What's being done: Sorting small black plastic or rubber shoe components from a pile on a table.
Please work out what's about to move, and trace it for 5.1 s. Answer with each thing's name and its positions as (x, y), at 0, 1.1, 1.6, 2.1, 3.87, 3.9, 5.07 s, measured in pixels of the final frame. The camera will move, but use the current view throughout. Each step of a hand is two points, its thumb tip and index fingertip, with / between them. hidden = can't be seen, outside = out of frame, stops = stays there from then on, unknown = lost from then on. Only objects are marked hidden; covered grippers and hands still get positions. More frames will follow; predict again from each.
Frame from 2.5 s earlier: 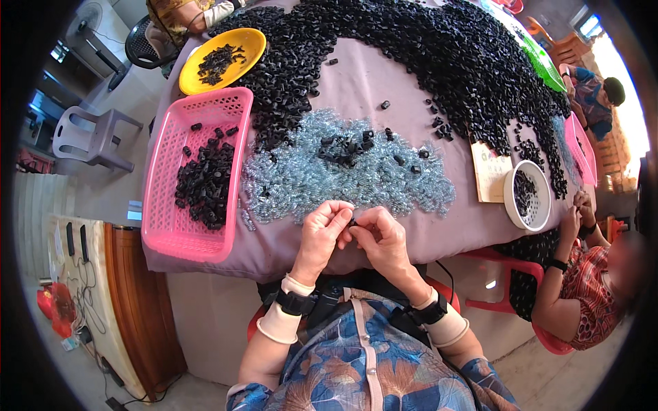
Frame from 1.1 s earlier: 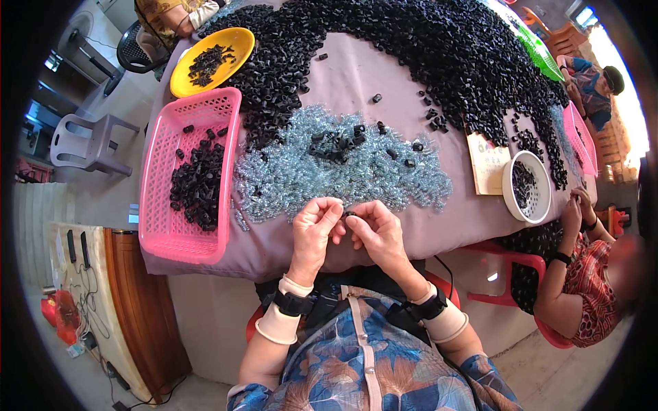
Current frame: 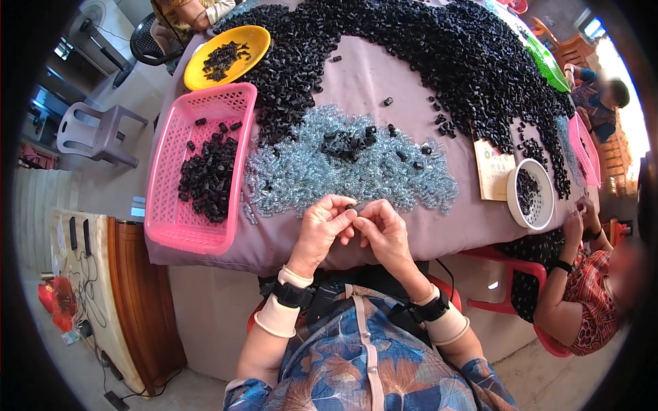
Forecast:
left hand: (352, 210)/(354, 203) (346, 208)/(345, 196) (344, 213)/(341, 198) (345, 213)/(341, 200) (153, 342)/(221, 358) (154, 336)/(220, 354) (274, 275)/(270, 304)
right hand: (358, 220)/(362, 217) (344, 226)/(343, 204) (342, 229)/(339, 210) (343, 222)/(340, 211) (436, 209)/(436, 203) stops

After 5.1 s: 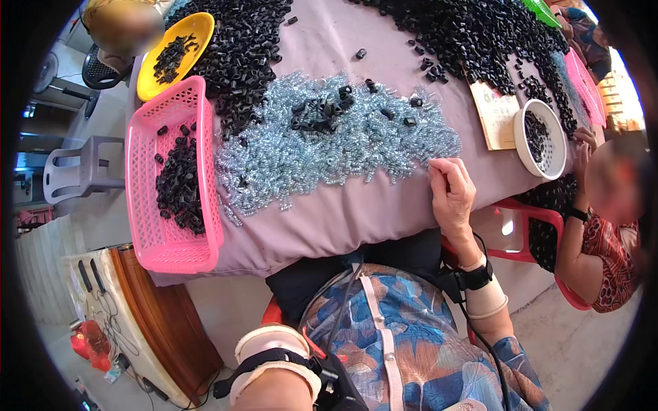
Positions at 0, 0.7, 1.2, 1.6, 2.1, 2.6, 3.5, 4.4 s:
left hand: (229, 342)/(237, 371) (424, 385)/(398, 397) (496, 365)/(469, 378) (506, 371)/(480, 373) (547, 356)/(528, 348) (554, 356)/(538, 340) (528, 355)/(515, 314) (388, 229)/(399, 197)

